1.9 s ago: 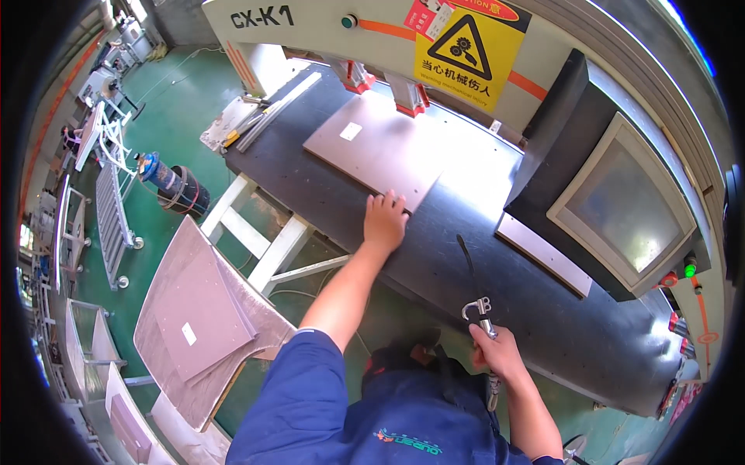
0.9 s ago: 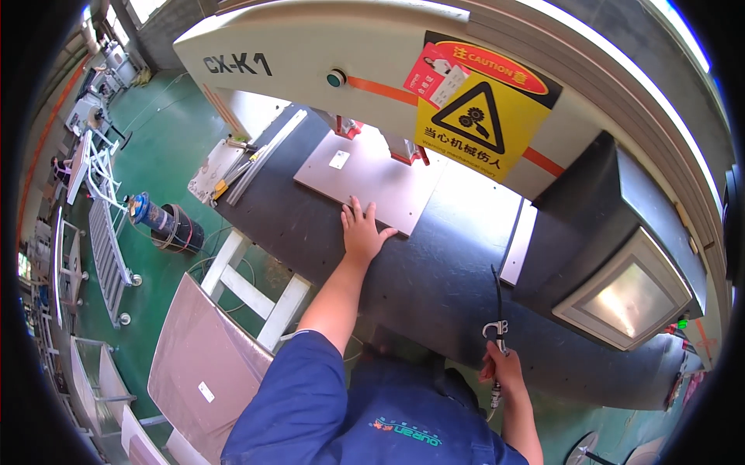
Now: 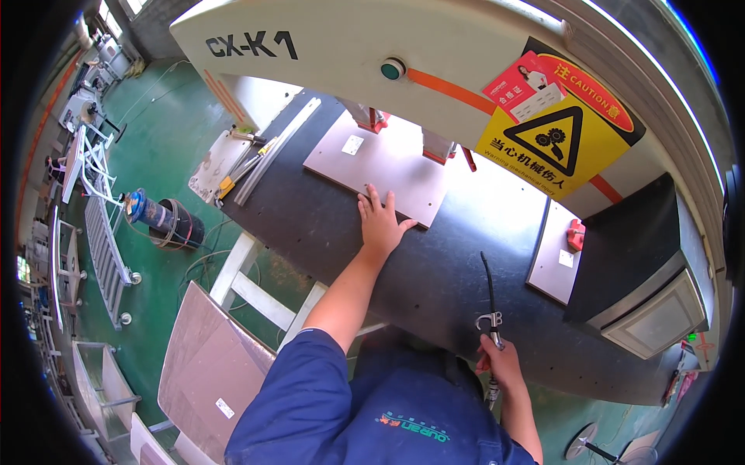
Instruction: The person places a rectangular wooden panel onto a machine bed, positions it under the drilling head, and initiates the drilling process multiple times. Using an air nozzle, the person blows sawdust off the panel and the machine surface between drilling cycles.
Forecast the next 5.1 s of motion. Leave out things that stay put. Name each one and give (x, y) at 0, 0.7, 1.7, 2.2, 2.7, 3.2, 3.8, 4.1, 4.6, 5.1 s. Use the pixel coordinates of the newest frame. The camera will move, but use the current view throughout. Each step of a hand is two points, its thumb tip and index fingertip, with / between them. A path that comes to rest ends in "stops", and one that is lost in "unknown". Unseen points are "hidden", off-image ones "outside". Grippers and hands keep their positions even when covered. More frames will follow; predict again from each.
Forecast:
air blow gun: (494, 330) (497, 336) (486, 327) (484, 326) (483, 327) (483, 323) (474, 314) (477, 316) (474, 320) (476, 324)
pinkish wooden panel with label: (380, 166) (391, 197) hidden hidden (412, 226) (394, 216) (390, 174) stops
left hand: (412, 220)/(389, 192) (424, 267)/(405, 241) unknown
right hand: (484, 336)/(481, 352) (486, 342)/(484, 356) (475, 333)/(475, 347) (474, 331)/(474, 346) (472, 332)/(472, 345) (473, 330)/(472, 343) (468, 320)/(471, 338) (468, 323)/(469, 339) (466, 328)/(469, 341) (468, 333)/(469, 345)

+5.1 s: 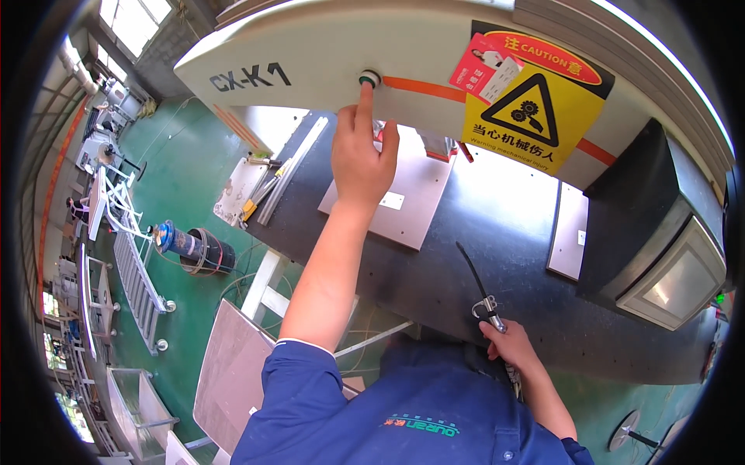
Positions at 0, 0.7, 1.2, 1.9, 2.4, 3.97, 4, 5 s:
air blow gun: (491, 315) (498, 317) (504, 321) (564, 338) (592, 385) (607, 391) (607, 389) (621, 374)
pinkish wooden panel with label: (569, 230) (569, 230) (569, 230) (610, 261) (627, 276) (584, 357) (582, 357) (579, 344)
left hand: (390, 126)/(362, 88) (400, 206)/(385, 182) (406, 232)/(393, 211) (526, 294)/(522, 277) (581, 283)/(575, 255) (544, 374)/(535, 372) (543, 376)/(535, 373) (547, 385)/(562, 361)
right hand: (483, 324)/(487, 337) (489, 325)/(491, 339) (494, 328)/(495, 341) (554, 341)/(547, 357) (584, 389)/(576, 404) (595, 397)/(595, 391) (596, 396)/(596, 390) (611, 379)/(607, 379)

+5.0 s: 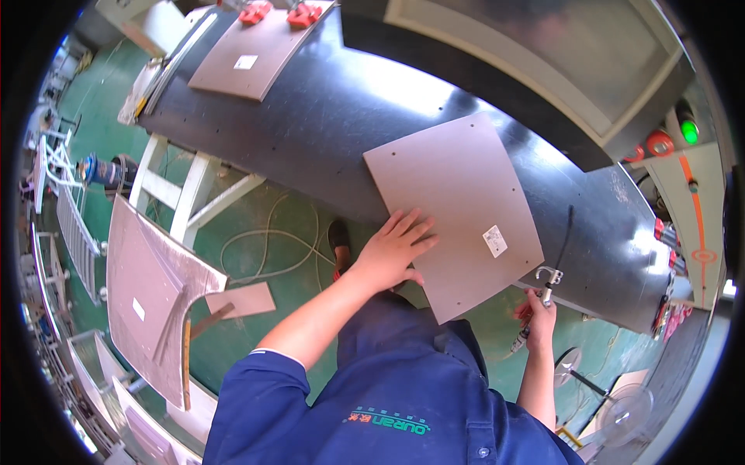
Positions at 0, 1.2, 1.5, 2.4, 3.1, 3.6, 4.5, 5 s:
air blow gun: (548, 286) (530, 301) (521, 301) (512, 287) (516, 292) (514, 317) (534, 277) (623, 269)
pinkish wooden panel with label: (456, 209) (496, 176) (490, 179) (488, 180) (489, 164) (487, 110) (497, 115) (495, 121)
left hand: (420, 277)/(436, 238) (479, 238)/(489, 205) (473, 240)/(484, 209) (473, 183)/(483, 156) (477, 158)/(483, 134) (493, 147)/(509, 145) (502, 145)/(507, 129) (498, 144)/(500, 124)
right hand: (532, 291)/(527, 292) (523, 306)/(515, 313) (514, 306)/(507, 313) (508, 287)/(500, 295) (509, 295)/(503, 304) (507, 318)/(501, 325) (526, 282)/(517, 297) (618, 272)/(604, 278)

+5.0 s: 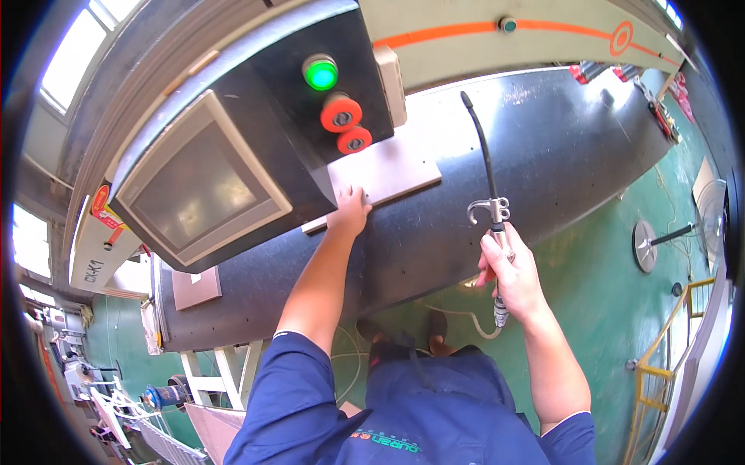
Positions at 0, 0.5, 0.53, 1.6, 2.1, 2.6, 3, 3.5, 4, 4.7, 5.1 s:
air blow gun: (497, 223) (550, 140) (547, 137) (320, 336) (272, 331) (273, 329) (268, 325) (266, 321) (280, 320) (292, 327) (363, 314)
pinkish wooden panel with label: (196, 285) (196, 285) (196, 285) (199, 278) (205, 298) (210, 294) (214, 294) (207, 286) (195, 267) (187, 263) (196, 273)
left hand: (369, 209)/(358, 193) (326, 322)/(325, 319) (324, 330)/(324, 326) (222, 309)/(209, 305) (246, 326)/(235, 316) (229, 320)/(210, 316) (240, 325)/(218, 314) (236, 316)/(214, 306) (214, 285)/(196, 281) (207, 286)/(192, 281) (253, 280)/(239, 267)
right hand: (484, 238)/(485, 250) (545, 143)/(535, 171) (542, 141)/(534, 170) (315, 345)/(334, 352) (269, 341)/(286, 348) (270, 339)/(285, 345) (265, 335)/(280, 342) (262, 328)/(277, 338) (274, 327)/(288, 337) (283, 332)/(298, 341) (350, 329)/(365, 331)

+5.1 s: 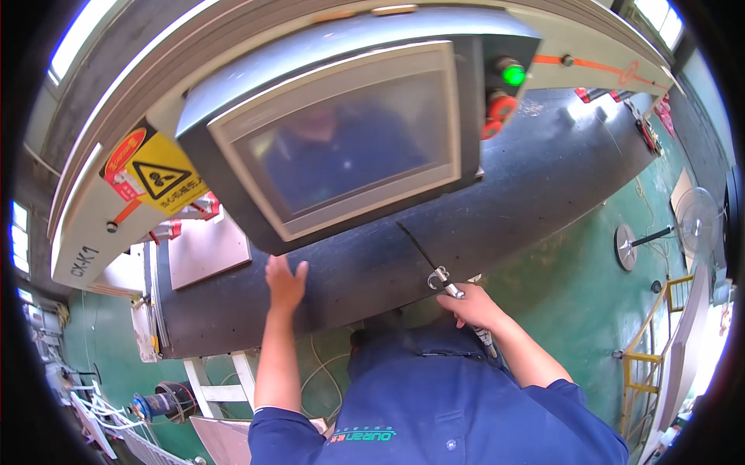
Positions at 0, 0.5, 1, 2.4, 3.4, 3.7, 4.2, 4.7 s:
air blow gun: (448, 285) (536, 278) (550, 272) (565, 272) (555, 260) (555, 267) (543, 271) (548, 235)
pinkish wooden panel with label: (402, 166) (402, 166) (402, 166) (403, 159) (437, 209) (435, 225) (435, 226) (429, 201)
left hand: (302, 265)/(284, 251) (445, 279)/(427, 258) (457, 339)/(435, 333) (411, 203)/(384, 190) (488, 252)/(466, 221) (411, 180)/(387, 170) (428, 178)/(412, 160) (480, 252)/(474, 215)
right hand: (440, 300)/(446, 303) (532, 290)/(536, 297) (548, 284)/(553, 290) (560, 278)/(564, 289) (548, 269)/(554, 278) (548, 276)/(554, 285) (538, 278)/(541, 286) (543, 242)/(543, 251)

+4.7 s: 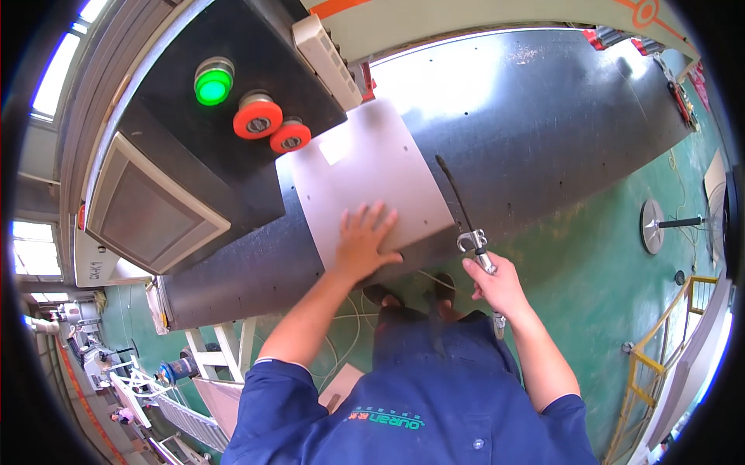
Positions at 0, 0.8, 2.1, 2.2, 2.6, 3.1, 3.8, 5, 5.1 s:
air blow gun: (481, 252) (486, 254) (453, 278) (429, 299) (317, 293) (270, 281) (268, 282) (273, 270) (265, 267)
pinkish wooden panel with label: (190, 259) (190, 259) (190, 259) (190, 259) (180, 264) (188, 277) (221, 280) stops
pinkish wooden panel with label: (367, 186) (351, 158) (369, 183) (371, 185) (375, 195) stops
left hand: (397, 258)/(391, 214) (369, 207)/(363, 179) (381, 226)/(368, 203) (374, 233)/(360, 211) (224, 261)/(212, 260) (239, 280)/(229, 275) (221, 245)/(215, 235) (215, 307)/(214, 306) (211, 292)/(212, 293)
right hand: (467, 263)/(470, 272) (469, 264)/(476, 278) (442, 289)/(460, 302) (420, 311)/(438, 321) (315, 303)/(330, 312) (269, 292)/(282, 300) (264, 295)/(275, 277) (271, 288)/(276, 273) (264, 285)/(270, 277)

